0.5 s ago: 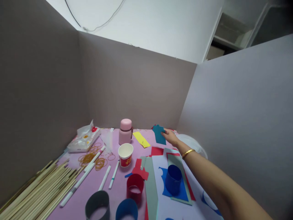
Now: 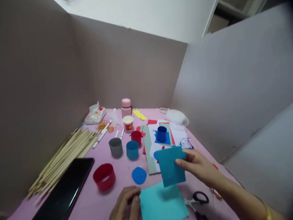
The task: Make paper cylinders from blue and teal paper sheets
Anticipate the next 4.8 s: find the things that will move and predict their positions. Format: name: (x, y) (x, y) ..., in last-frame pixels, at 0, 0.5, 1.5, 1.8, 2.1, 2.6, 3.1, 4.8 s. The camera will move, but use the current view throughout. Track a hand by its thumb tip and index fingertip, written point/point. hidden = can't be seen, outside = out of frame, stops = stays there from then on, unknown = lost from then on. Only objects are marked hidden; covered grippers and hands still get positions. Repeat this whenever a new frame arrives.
teal paper cylinder: (132, 150) (132, 150) (133, 151) (141, 216) (169, 190) (156, 200) outside outside
teal paper sheets: (172, 165) outside stops
right hand: (175, 161)/(176, 166) outside/(174, 196) (137, 157)/(135, 155) (153, 207)/(155, 218) (164, 204)/(170, 212) (159, 205)/outside outside outside

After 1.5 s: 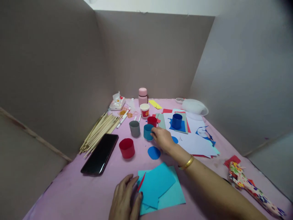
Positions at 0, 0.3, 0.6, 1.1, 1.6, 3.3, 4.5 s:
teal paper cylinder: (148, 132) (155, 178) (180, 166) (167, 173) (159, 185) (128, 215) (126, 219)
small teal paper rectangle: hidden hidden (153, 189) (132, 180) (120, 201) (123, 186) (122, 196)
thin red paper strip: (141, 182) (141, 182) (135, 183) (123, 186) (105, 199) stops
left hand: (136, 196)/(138, 180) (139, 199)/(139, 183) (152, 204)/(151, 178) (122, 189)/(127, 180) outside/(119, 215) (114, 194)/(124, 179) outside/(109, 195)
right hand: (152, 135)/(150, 133) (165, 169)/(166, 179) (175, 172)/(180, 180) (170, 174)/(171, 184) (158, 184)/(162, 193) (134, 209)/(125, 190) (125, 205)/(119, 197)

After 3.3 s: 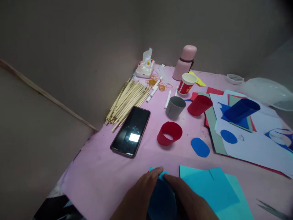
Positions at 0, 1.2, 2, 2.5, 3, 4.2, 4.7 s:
teal paper cylinder: (162, 200) outside (161, 214) (162, 212) (163, 212) outside outside
small teal paper rectangle: (160, 174) (170, 197) (161, 186) (162, 184) (162, 185) (177, 203) (174, 200)
left hand: (154, 185)/(165, 170) outside/(157, 199) (159, 216)/(150, 181) outside/(152, 176) outside/(151, 180) outside/(170, 195) outside/(167, 195)
right hand: (173, 202)/(161, 176) (181, 216)/(166, 197) outside/(158, 188) outside/(160, 187) outside/(161, 188) (193, 210)/(178, 193) (187, 208)/(172, 192)

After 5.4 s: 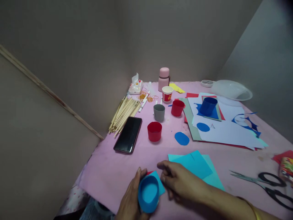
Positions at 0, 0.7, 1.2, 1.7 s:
teal paper cylinder: (149, 194) (154, 186) (209, 178) (263, 209)
small teal paper rectangle: (157, 184) (169, 179) (228, 189) hidden
thin red paper strip: (149, 173) (188, 173) (222, 172) hidden
left hand: (143, 197)/(136, 170) (158, 183)/(145, 156) (214, 189)/(199, 153) unknown
right hand: (161, 176)/(154, 167) (170, 179)/(164, 178) (235, 180)/(228, 182) outside/(255, 185)

